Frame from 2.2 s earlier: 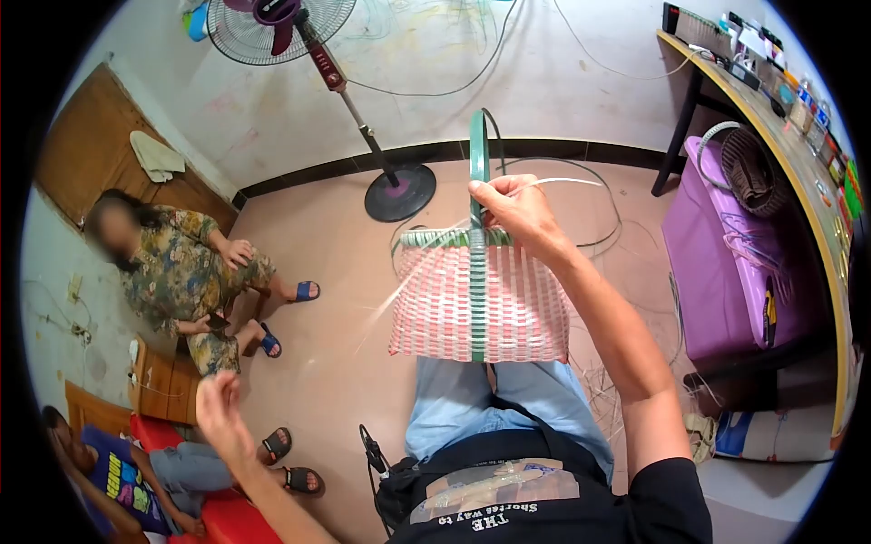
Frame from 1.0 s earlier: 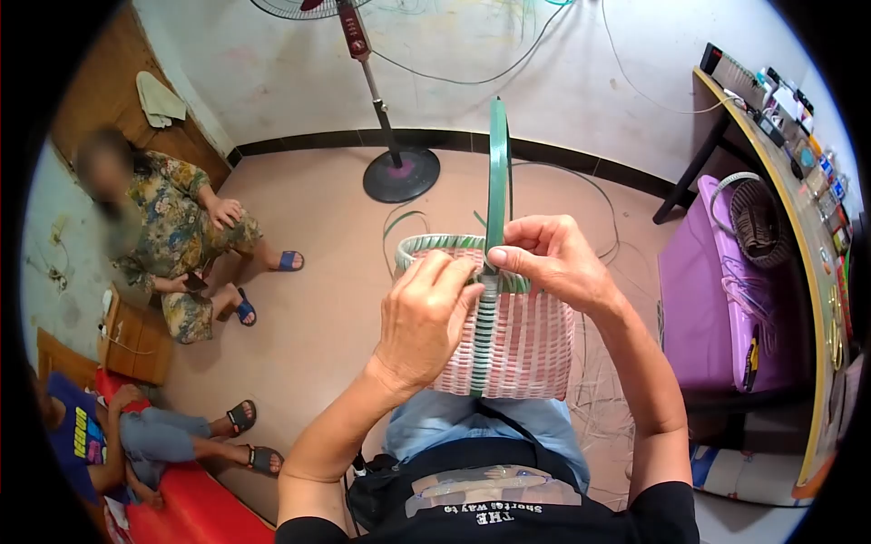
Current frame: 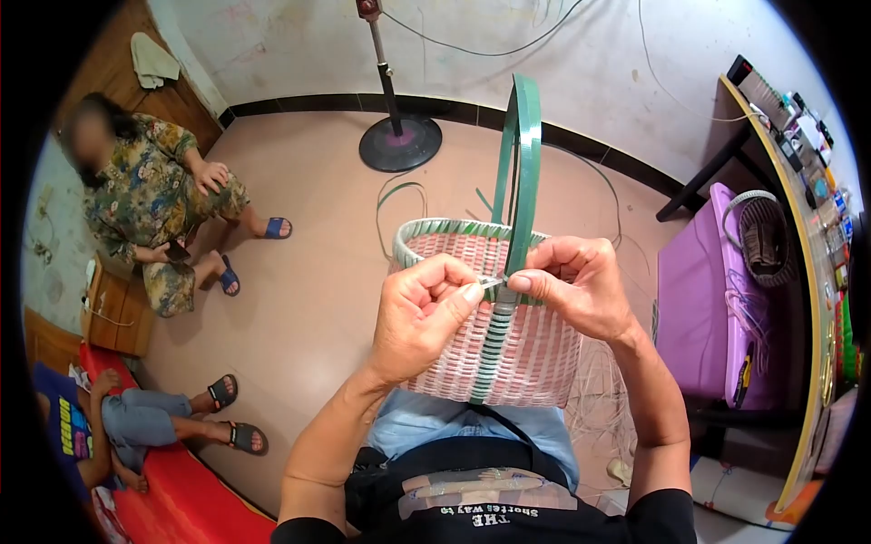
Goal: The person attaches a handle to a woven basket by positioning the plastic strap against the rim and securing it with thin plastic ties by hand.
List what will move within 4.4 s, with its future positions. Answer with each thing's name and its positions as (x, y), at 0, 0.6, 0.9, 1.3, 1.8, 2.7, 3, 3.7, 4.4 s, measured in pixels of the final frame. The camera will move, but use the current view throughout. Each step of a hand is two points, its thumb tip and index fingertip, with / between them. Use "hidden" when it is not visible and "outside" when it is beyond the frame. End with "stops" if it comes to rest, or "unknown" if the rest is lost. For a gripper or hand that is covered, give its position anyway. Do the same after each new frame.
green plastic handle strap: (527, 170) (528, 171) (526, 174) (532, 171) (527, 180) (513, 172) (516, 168) (527, 150) (532, 167)
thin white plastic tie: (491, 283) (493, 285) (492, 284) (493, 292) (489, 280) (491, 271) (494, 267) (503, 250) (511, 260)
left hand: (480, 288)/(479, 291) (473, 284)/(464, 299) (476, 281)/(465, 301) (483, 284)/(460, 313) (477, 271)/(461, 296) (488, 265)/(489, 266) (491, 262)/(497, 260) (502, 257)/(503, 246) (508, 264)/(504, 256)
right hand: (515, 279)/(510, 274) (510, 288)/(509, 282) (511, 281)/(499, 265) (507, 282)/(508, 286) (503, 257)/(501, 267) (497, 227)/(499, 248) (500, 225)/(504, 236) (521, 191)/(531, 189) (523, 198)/(523, 205)

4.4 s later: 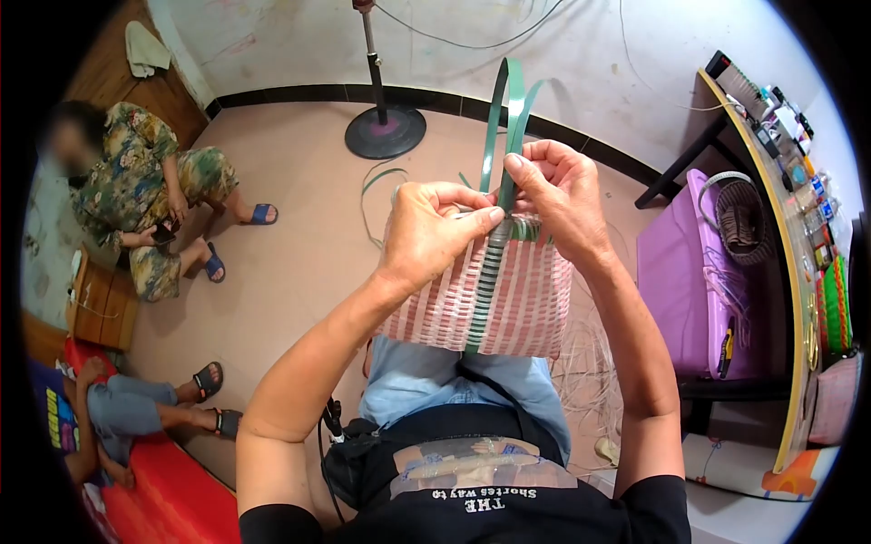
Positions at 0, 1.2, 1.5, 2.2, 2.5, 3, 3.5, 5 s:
pink and white woven basket with green handle: (476, 279) (488, 291) (482, 287) (491, 297) (494, 307) (492, 312) (497, 309) (510, 300)
green plastic handle strap: (516, 129) (521, 140) (516, 140) (509, 143) (515, 153) (514, 161) (514, 154) (520, 146)
thin white plastic tie: (498, 212) (492, 235) (517, 258) (506, 248) (514, 257) (525, 257) (518, 233) (539, 221)
left hand: (496, 214)/(491, 210) (478, 224)/(468, 241) (533, 294)/(531, 285) (497, 220)/(494, 215) (514, 233)/(508, 237) (513, 239)/(507, 247) (515, 256)/(504, 252) (525, 251)/(515, 243)
right hand: (508, 155)/(508, 163) (505, 202)/(506, 184) (502, 202)/(511, 194) (527, 251)/(527, 230) (538, 260)/(543, 256) (553, 254)/(545, 249) (540, 217)/(536, 213) (534, 237)/(528, 243)

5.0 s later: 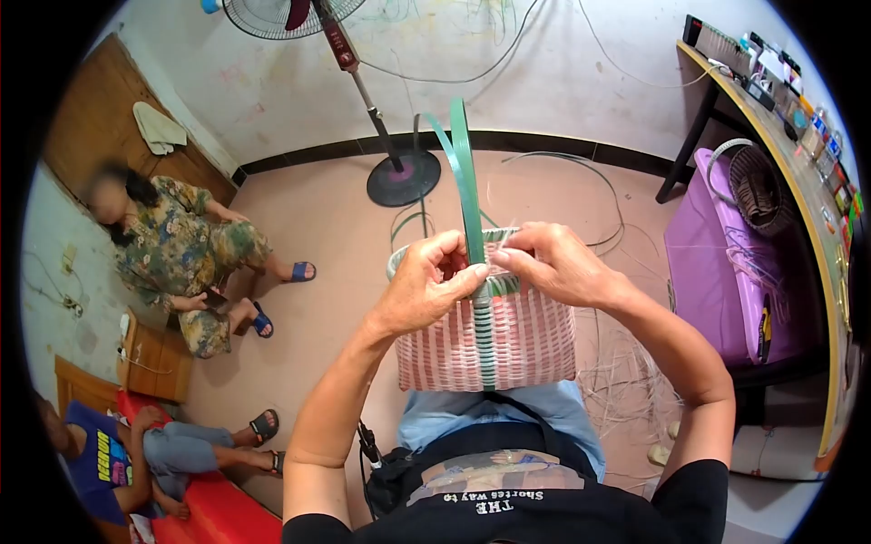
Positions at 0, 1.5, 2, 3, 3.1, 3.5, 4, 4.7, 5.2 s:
green plastic handle strap: (467, 180) (464, 165) (467, 159) (472, 169) (473, 168) (472, 164) (491, 155) (474, 160) (469, 175)
thin white plastic tie: (504, 241) (501, 218) (503, 215) (502, 229) (504, 234) (540, 285) (607, 249) (625, 269) (630, 310)
left hand: (488, 270)/(483, 264) (463, 229)/(465, 223) (463, 225)/(461, 221) (492, 260)/(475, 217) (493, 259)/(482, 219) (495, 253)/(491, 245) (497, 242)/(488, 237) (490, 248)/(478, 220) (476, 276)/(474, 241)
right hand: (497, 256)/(501, 262) (468, 207)/(482, 188) (473, 214)/(477, 207) (528, 247)/(532, 245) (531, 257)/(536, 256) (595, 364)/(590, 354) (746, 297)/(752, 280) (694, 323)/(700, 318) (725, 387)/(727, 375)

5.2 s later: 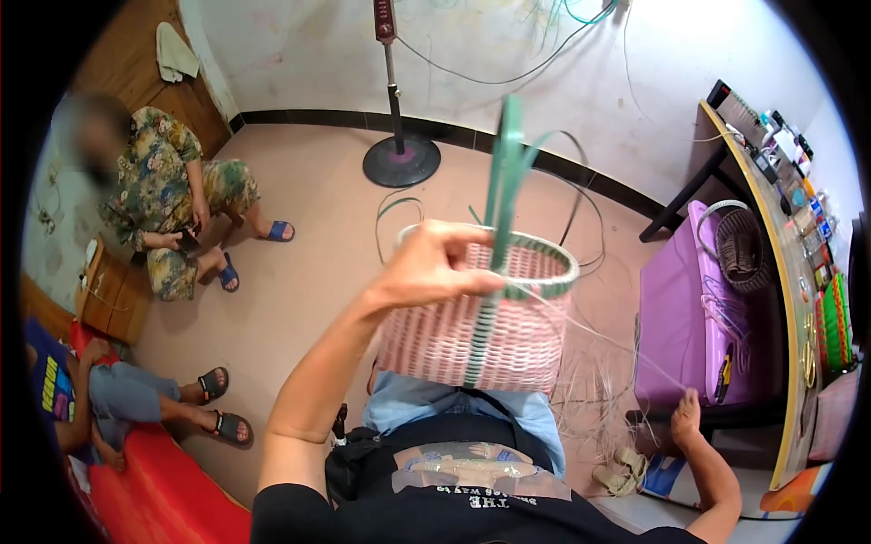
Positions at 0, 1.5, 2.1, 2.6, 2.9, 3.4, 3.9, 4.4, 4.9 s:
pink and white woven basket with green handle: (476, 313) (491, 329) (492, 305) (493, 320) (492, 325) (480, 339) (476, 332) (477, 327) (483, 333)
green plastic handle strap: (508, 180) (504, 217) (497, 201) (501, 210) (503, 209) (504, 201) stops
thin white plastic tie: (599, 335) (515, 330) (515, 308) (518, 321) (518, 323) (499, 306) (495, 304) (495, 304) (504, 309)
left hand: (495, 279)/(495, 244) (488, 328)/(482, 318) (491, 299)/(488, 295) (494, 294)/(488, 306) (496, 295)/(497, 304) (499, 289)/(515, 284) (495, 290)/(495, 294) (500, 292)/(506, 291) (503, 296)/(508, 287)
right hand: (677, 423)/(681, 412) (532, 339)/(545, 345) (540, 317)/(539, 318) (542, 332)/(540, 333) (542, 336)/(543, 342) (497, 252)/(512, 258) (505, 247)/(512, 252) (501, 246)/(505, 248) (496, 266)/(504, 271)

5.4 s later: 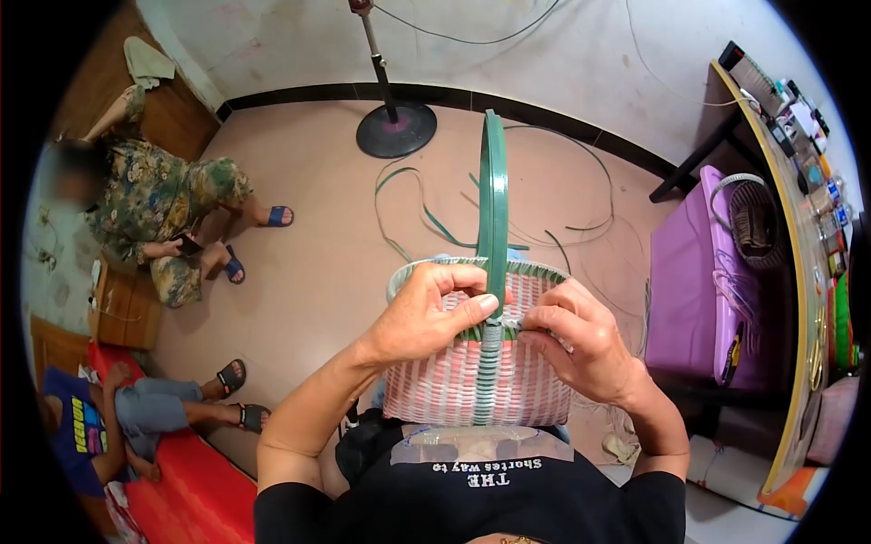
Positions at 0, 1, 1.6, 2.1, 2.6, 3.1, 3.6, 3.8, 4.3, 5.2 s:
pink and white woven basket with green handle: (478, 348) (469, 351) (468, 353) (471, 349) (480, 344) (484, 343) (494, 349) (494, 338) (501, 339) (491, 347)
green plastic handle strap: (495, 207) (479, 196) (485, 204) (490, 201) (497, 197) (487, 200) (490, 201) (487, 195) (494, 193) (504, 194)
thin white plastic tie: (512, 325) (510, 332) (477, 300) (424, 292) (520, 261) (574, 226) (504, 251) (566, 211) (601, 260) (577, 303)
left hand: (497, 305)/(507, 300) (480, 311)/(484, 303) (475, 279)/(483, 278) (481, 274)/(471, 248) (497, 292)/(504, 298) (490, 279)/(498, 296) (493, 281)/(505, 297) (476, 268)/(483, 290) (490, 269)/(489, 259) (490, 283)/(498, 252)
right hand: (530, 340)/(533, 323) (496, 242)/(493, 287) (501, 261)/(481, 263) (489, 299)/(478, 283) (529, 286)/(542, 278) (684, 300)/(691, 272) (504, 229)/(497, 251) (554, 215)/(536, 219) (507, 245)/(510, 226) (516, 271)/(531, 254)

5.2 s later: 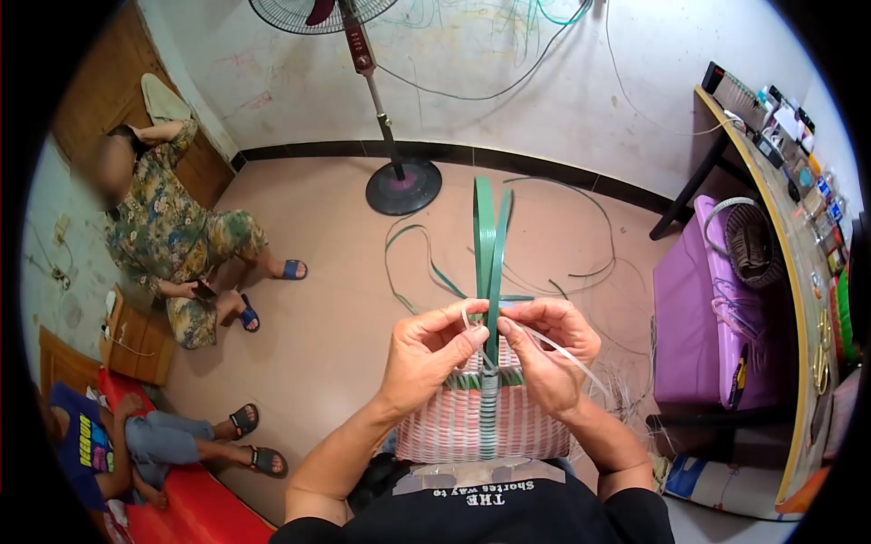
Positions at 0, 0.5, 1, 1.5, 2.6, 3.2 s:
green plastic handle strap: (490, 258) (498, 261) (481, 260) (468, 265) (491, 250) (493, 258)
thin white plastic tie: (558, 348) (560, 353) (478, 333) (529, 313) (320, 385) (481, 350)
left hand: (481, 335)/(488, 308) (488, 336)/(501, 307) (484, 334)/(497, 314) (471, 351)/(485, 338) (145, 414)/(157, 431) (466, 365)/(459, 346)
right hand: (503, 324)/(515, 309) (508, 329)/(513, 312) (490, 337)/(488, 314) (469, 368)/(481, 328) (478, 313)/(483, 299) (491, 352)/(481, 326)

